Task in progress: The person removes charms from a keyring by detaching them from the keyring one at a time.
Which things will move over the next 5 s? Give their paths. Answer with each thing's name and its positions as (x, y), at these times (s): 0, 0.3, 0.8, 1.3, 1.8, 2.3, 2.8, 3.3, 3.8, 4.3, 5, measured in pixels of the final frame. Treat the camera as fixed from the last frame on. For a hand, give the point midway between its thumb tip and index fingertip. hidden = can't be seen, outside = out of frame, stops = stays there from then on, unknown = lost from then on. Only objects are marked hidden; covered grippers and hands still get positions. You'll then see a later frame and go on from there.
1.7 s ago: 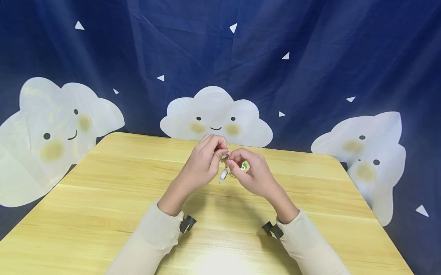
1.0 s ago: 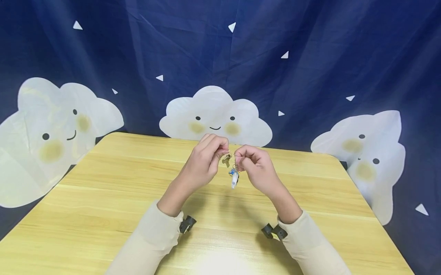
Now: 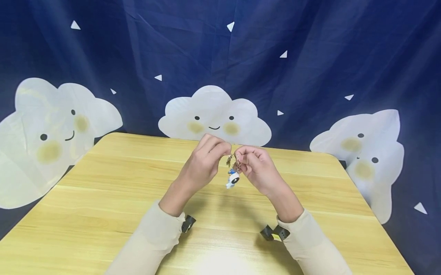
keychain with white astronaut and blue charms: (234, 176) (233, 175) (236, 172) (236, 173) (237, 172) (237, 171) (235, 174) (238, 171) stops
left hand: (221, 150) (224, 150) (228, 152) (226, 150) (229, 150) (228, 150) (223, 150) (230, 151) (231, 152) (232, 155) (234, 156)
right hand: (239, 161) (238, 160) (240, 157) (240, 158) (240, 157) (240, 156) (239, 158) (240, 157) (242, 155) stops

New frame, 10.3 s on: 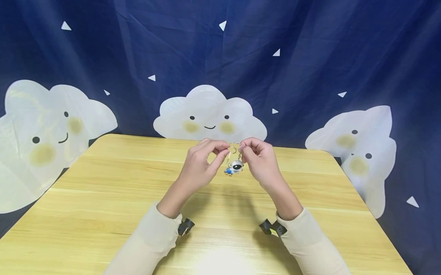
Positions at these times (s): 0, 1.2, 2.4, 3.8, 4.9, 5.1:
silver key on a small ring: (229, 159) (229, 159) (227, 158) (217, 158) (201, 176) (201, 174)
keychain with white astronaut and blue charms: (236, 165) (236, 165) (234, 167) (228, 167) (217, 177) (217, 176)
left hand: (228, 150) (228, 151) (226, 150) (216, 149) (200, 170) (198, 169)
right hand: (240, 150) (239, 150) (237, 152) (228, 156) (218, 165) (218, 164)

